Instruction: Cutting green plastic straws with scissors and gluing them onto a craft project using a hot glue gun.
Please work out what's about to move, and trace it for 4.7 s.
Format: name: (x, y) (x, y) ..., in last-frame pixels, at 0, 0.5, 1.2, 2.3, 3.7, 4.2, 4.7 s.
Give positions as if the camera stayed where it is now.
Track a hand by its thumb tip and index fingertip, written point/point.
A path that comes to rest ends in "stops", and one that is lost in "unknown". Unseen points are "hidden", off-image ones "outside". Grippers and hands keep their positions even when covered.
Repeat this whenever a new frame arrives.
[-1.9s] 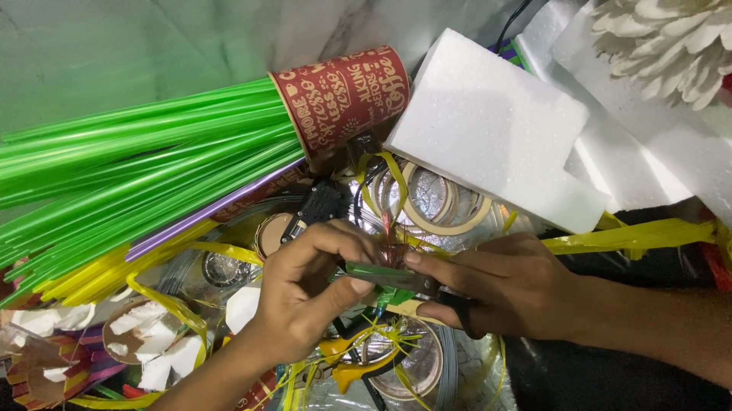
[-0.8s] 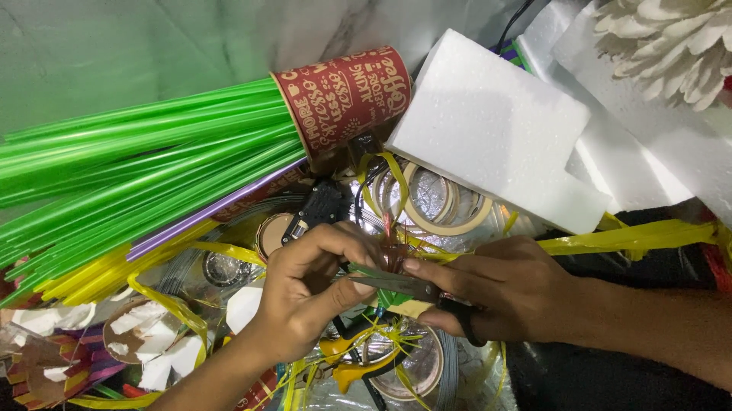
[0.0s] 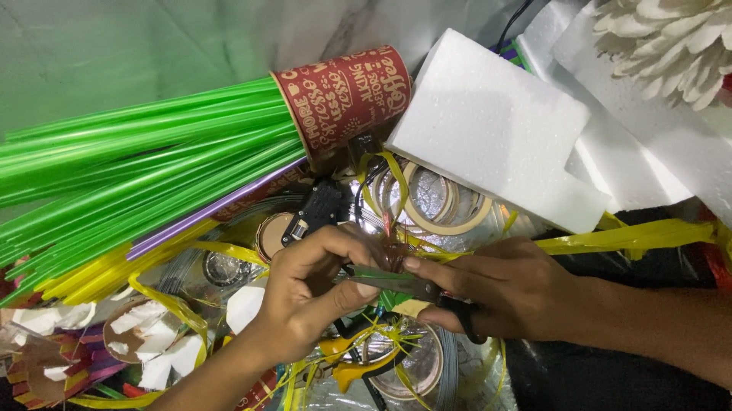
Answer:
black-handled scissors: (428, 291) (428, 291) (430, 293) (441, 277) (464, 265) (470, 277) (467, 276)
short green straw piece: (377, 277) (379, 279) (381, 282) (352, 270) (407, 307) (408, 298) (406, 297)
left hand: (375, 285)/(369, 273) (381, 286)/(377, 276) (386, 291)/(384, 276) (341, 279)/(341, 268) (404, 314)/(393, 305) (416, 309)/(408, 292) (403, 303)/(412, 290)
right hand: (419, 312)/(412, 264) (422, 318)/(412, 266) (423, 321)/(412, 268) (431, 345)/(430, 266) (428, 319)/(422, 264) (426, 308)/(429, 268) (422, 315)/(426, 269)

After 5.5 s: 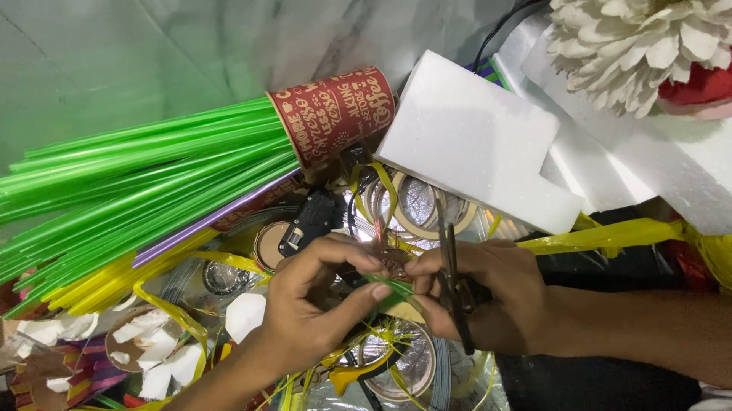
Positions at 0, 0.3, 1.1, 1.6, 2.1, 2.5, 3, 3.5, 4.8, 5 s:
black-handled scissors: (451, 274) (450, 274) (450, 276) (424, 283) (422, 286) (421, 285) (423, 280) stops
short green straw piece: (392, 285) (396, 292) (355, 273) (333, 275) (338, 277) (339, 273) stops
left hand: (385, 291)/(373, 269) (385, 291)/(387, 289) (343, 273)/(332, 268) (317, 261)/(305, 258) (325, 266)/(313, 263) (329, 265)/(315, 262) (322, 269)/(313, 266) (326, 269)/(314, 268) stops
right hand: (411, 299)/(417, 271) (408, 299)/(413, 269) (427, 333)/(419, 271) (430, 338)/(421, 275) (423, 332)/(412, 273) (424, 325)/(412, 266) (426, 304)/(410, 255) (427, 295)/(416, 249) stops

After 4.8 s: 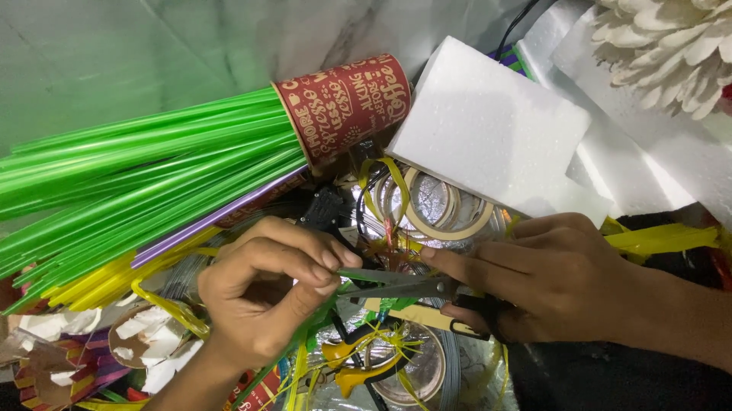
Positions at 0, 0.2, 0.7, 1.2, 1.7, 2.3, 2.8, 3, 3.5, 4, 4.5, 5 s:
right hand: (447, 306)/(431, 258) (447, 303)/(428, 255) (451, 297)/(432, 256) (452, 300)/(434, 256) (453, 300)/(433, 254) (462, 294)/(436, 250) (462, 292)/(440, 251) (464, 292)/(443, 251) (462, 291)/(441, 251) (471, 286)/(446, 249) (477, 275)/(442, 246) (470, 281)/(443, 247)

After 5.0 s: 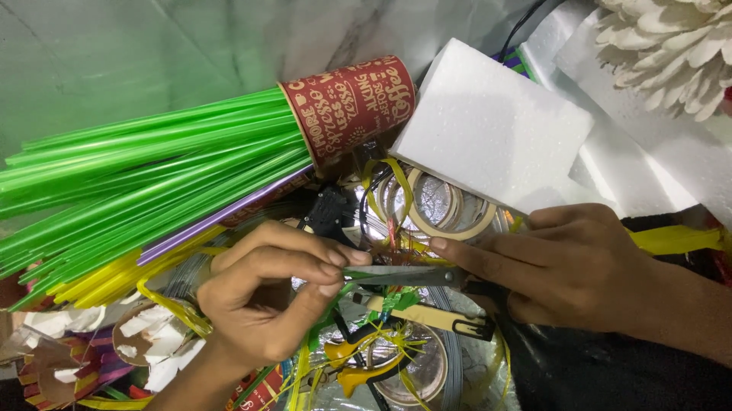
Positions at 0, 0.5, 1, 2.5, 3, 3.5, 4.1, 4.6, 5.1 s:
left hand: (338, 276)/(333, 274) (337, 272)/(335, 269) (337, 271)/(335, 269) (343, 268)/(337, 261) (340, 267)/(339, 262) (341, 272)/(324, 266) (343, 277)/(311, 268) stops
right hand: (471, 281)/(445, 246) (501, 256)/(441, 243) (491, 263)/(444, 243) (493, 260)/(444, 237) (474, 271)/(445, 235) (489, 256)/(446, 233) (497, 263)/(443, 240) (488, 265)/(446, 236) (483, 269)/(447, 237)

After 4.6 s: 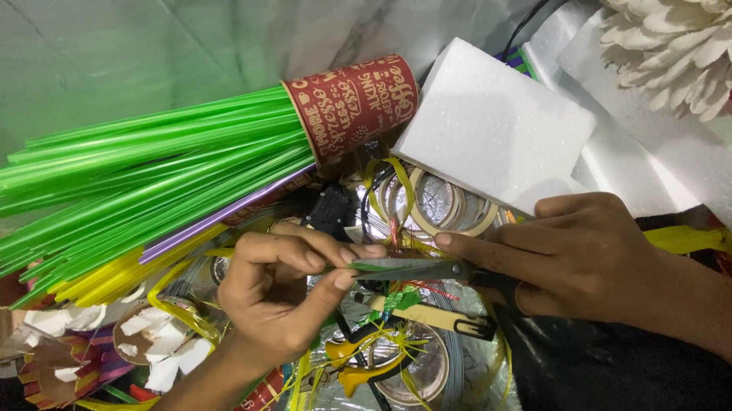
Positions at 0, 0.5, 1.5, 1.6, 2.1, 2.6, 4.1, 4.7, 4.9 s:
left hand: (346, 276)/(313, 266) (346, 274)/(312, 267) (346, 282)/(312, 283) (345, 283)/(308, 285) (342, 288)/(316, 301) (341, 283)/(316, 300) (344, 284)/(318, 297) (348, 290)/(314, 305) (346, 290)/(313, 305)

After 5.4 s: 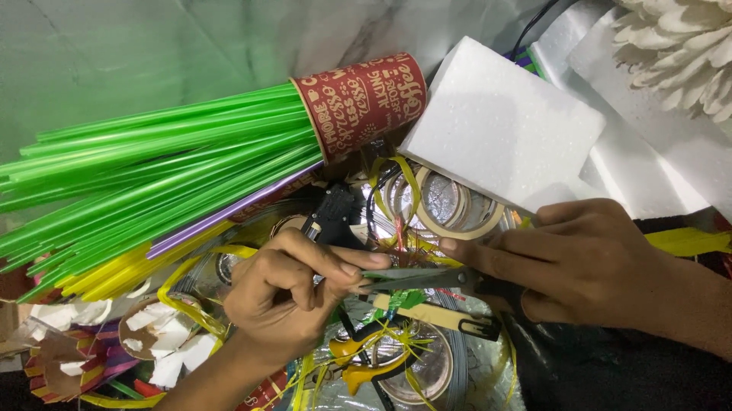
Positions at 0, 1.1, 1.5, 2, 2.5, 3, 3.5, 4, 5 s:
short green straw piece: (376, 275) (384, 279) (392, 280) (401, 277) (400, 275) (405, 277) (405, 278) (406, 277) (411, 277)
left hand: (351, 284)/(313, 306) (374, 276)/(372, 264) (377, 282)/(372, 267) (377, 288)/(371, 269) (375, 282)/(369, 268) (376, 288)/(368, 272) (375, 287)/(368, 276) (374, 287)/(369, 274) (384, 291)/(378, 272)

